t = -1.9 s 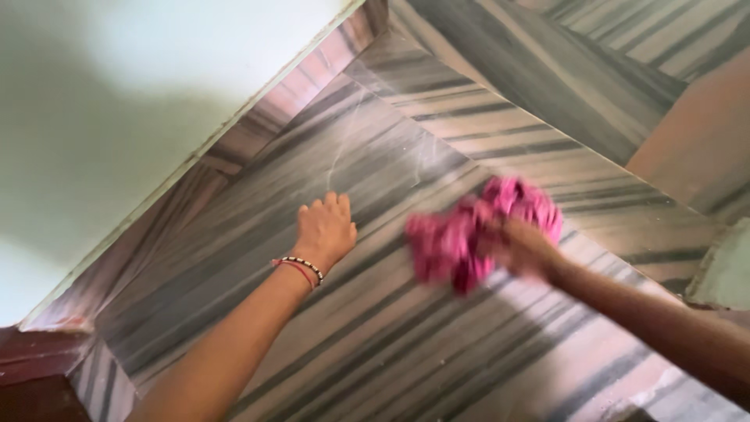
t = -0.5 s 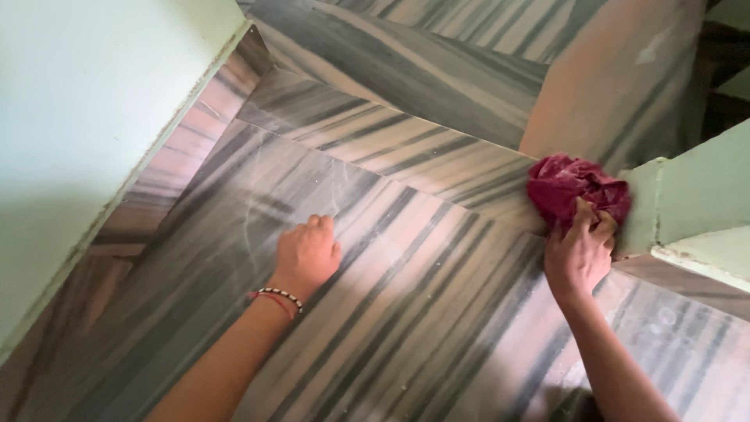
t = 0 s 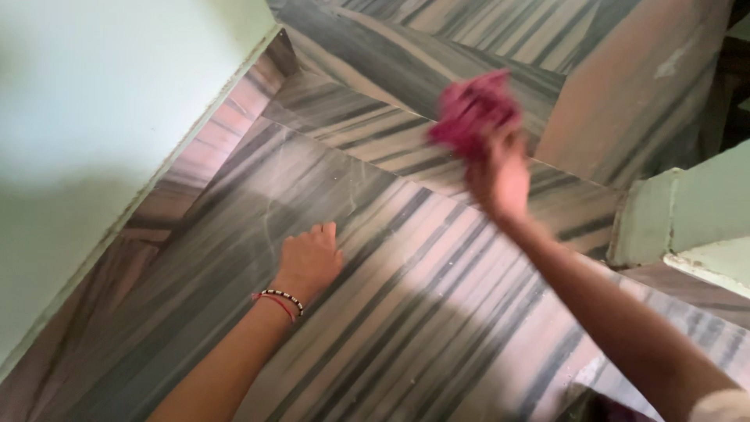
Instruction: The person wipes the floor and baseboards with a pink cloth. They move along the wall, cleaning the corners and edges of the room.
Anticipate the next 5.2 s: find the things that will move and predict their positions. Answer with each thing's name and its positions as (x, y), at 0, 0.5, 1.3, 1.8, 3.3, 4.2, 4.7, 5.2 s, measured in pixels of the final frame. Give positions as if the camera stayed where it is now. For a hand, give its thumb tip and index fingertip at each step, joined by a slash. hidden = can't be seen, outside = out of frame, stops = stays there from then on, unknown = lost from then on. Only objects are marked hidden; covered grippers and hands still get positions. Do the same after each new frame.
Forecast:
pink patterned cloth: (475, 114) (412, 178) (366, 203) (346, 179) (321, 109) (269, 112) (310, 104) (313, 116)
left hand: (340, 254)/(327, 236) (292, 270)/(273, 240) (326, 225)/(301, 196) (295, 241)/(272, 211) (305, 269)/(281, 228) (289, 271)/(274, 227) (260, 169)/(255, 161) (215, 152)/(203, 133)
right hand: (480, 163)/(488, 125) (416, 194)/(403, 182) (369, 226)/(341, 198) (344, 211)/(323, 190) (283, 98)/(278, 74) (263, 88)/(249, 82) (322, 105)/(308, 74) (334, 116)/(327, 95)

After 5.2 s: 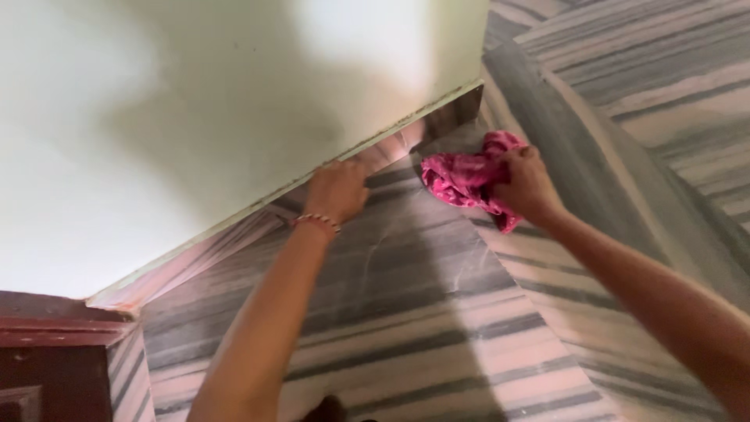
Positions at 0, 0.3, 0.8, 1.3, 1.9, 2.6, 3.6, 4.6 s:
pink patterned cloth: (475, 178) (503, 176) (279, 268) (226, 299) (342, 240) (100, 368) (233, 248) (282, 236)
left hand: (367, 191)/(363, 167) (311, 217)/(315, 190) (202, 300)/(194, 300) (237, 308)/(211, 309) (336, 281)/(307, 272) (117, 378)/(113, 363) (243, 248)/(217, 247) (259, 246)/(257, 242)
right hand: (498, 187)/(500, 162) (521, 138)/(529, 151) (203, 319)/(191, 303) (138, 374)/(120, 340) (358, 193)/(366, 190) (97, 375)/(93, 361) (309, 261)/(304, 234) (314, 235)/(284, 207)

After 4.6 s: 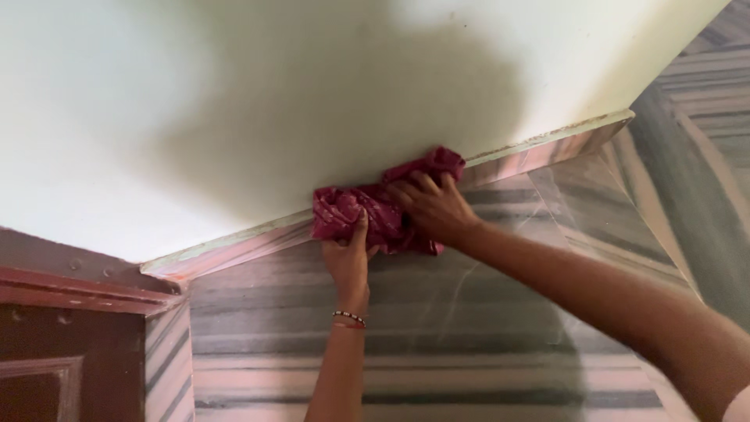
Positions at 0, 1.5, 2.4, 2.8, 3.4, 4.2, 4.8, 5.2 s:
pink patterned cloth: (381, 211) (529, 188) (530, 186) (564, 178) (510, 189) (588, 162) (494, 252) (580, 203)
left hand: (363, 214)/(353, 212) (489, 202)/(503, 167) (483, 186)/(490, 183) (489, 192)/(497, 182) (443, 184)/(441, 181) (527, 176)/(522, 166) (433, 265)/(430, 246) (521, 244)/(529, 210)
right hand: (407, 218)/(390, 183) (551, 194)/(526, 167) (536, 193)/(519, 166) (596, 167)/(578, 145) (523, 189)/(510, 163) (619, 153)/(632, 117) (459, 300)/(446, 256) (561, 232)/(570, 195)

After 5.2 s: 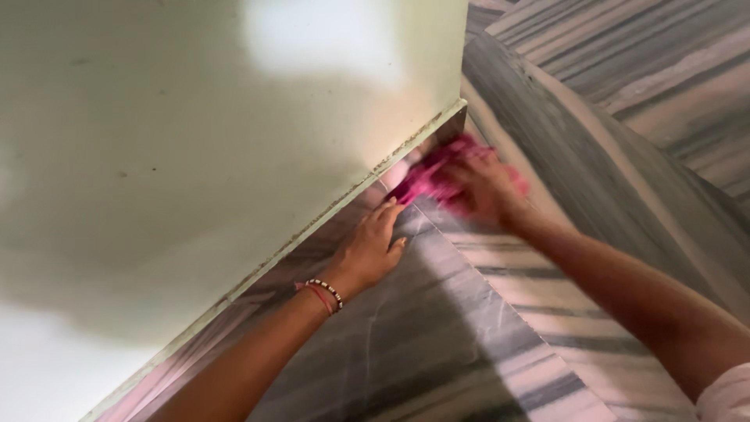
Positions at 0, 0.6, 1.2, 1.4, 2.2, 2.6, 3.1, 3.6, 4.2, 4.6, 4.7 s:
pink patterned cloth: (451, 173) (450, 278) (513, 195) (518, 206) (577, 354) (626, 266) (731, 366) outside outside outside outside
left hand: (401, 243)/(398, 206) (421, 245)/(418, 211) (499, 194)/(514, 191) (501, 170)/(513, 172) (606, 349)/(588, 320) (604, 245)/(592, 227) (685, 365)/(712, 351) outside (699, 298)/(712, 279) (695, 299)/(709, 282) (726, 314)/(740, 296)
right hand: (446, 207)/(439, 170) (469, 310)/(449, 276) (507, 254)/(526, 184) (531, 233)/(556, 166) (593, 414)/(586, 388) (674, 292)/(684, 264) (727, 413)/outside outside outside outside outside

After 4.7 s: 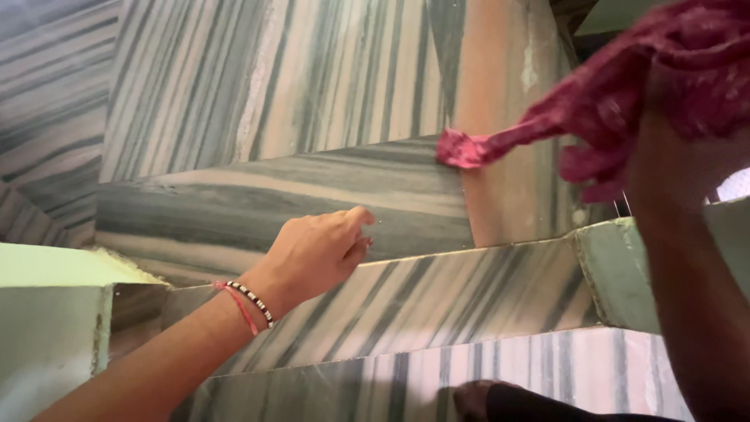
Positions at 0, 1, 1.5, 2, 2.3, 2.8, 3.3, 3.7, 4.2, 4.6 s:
pink patterned cloth: (633, 94) (492, 132) (488, 140) (468, 149) (472, 153) (431, 192) (442, 219) (408, 230) (404, 228) (368, 241)
left hand: (363, 243)/(362, 225) (382, 242)/(377, 229) (368, 254)/(365, 234) (323, 257)/(315, 223) (280, 274)/(270, 243) (269, 274)/(258, 249) (235, 280)/(229, 269) (194, 250)/(180, 238) (146, 296)/(133, 288) (107, 293)/(97, 283)
right hand: (613, 103)/(707, 57) (542, 165)/(579, 150) (512, 248)/(514, 235) (451, 191)/(474, 170) (450, 260)/(441, 244) (335, 238)/(322, 227) (328, 287)/(316, 280) (321, 277)/(307, 257) (311, 293)/(284, 279) (242, 309)/(227, 290)

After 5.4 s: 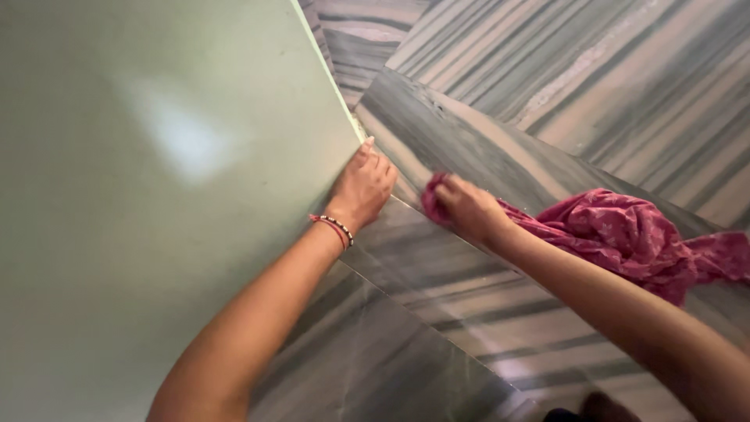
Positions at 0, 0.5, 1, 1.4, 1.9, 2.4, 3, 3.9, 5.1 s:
pink patterned cloth: (609, 238) (598, 230) (580, 226) (577, 224) (571, 220) (558, 211) (552, 213) (464, 225) (611, 128)
left hand: (380, 186)/(384, 168) (392, 186)/(398, 171) (395, 181)/(405, 165) (394, 177)/(405, 151) (403, 189)/(402, 185) (397, 213)/(390, 217) (389, 212)/(385, 217) (388, 216)/(384, 221) (385, 217)/(379, 223)
right hand: (445, 205)/(439, 192) (429, 207)/(420, 195) (445, 220)/(438, 209) (395, 192)/(393, 180) (410, 205)/(396, 195) (386, 172)/(377, 164) (484, 256)/(473, 233) (452, 259)/(436, 250) (591, 151)/(588, 144)

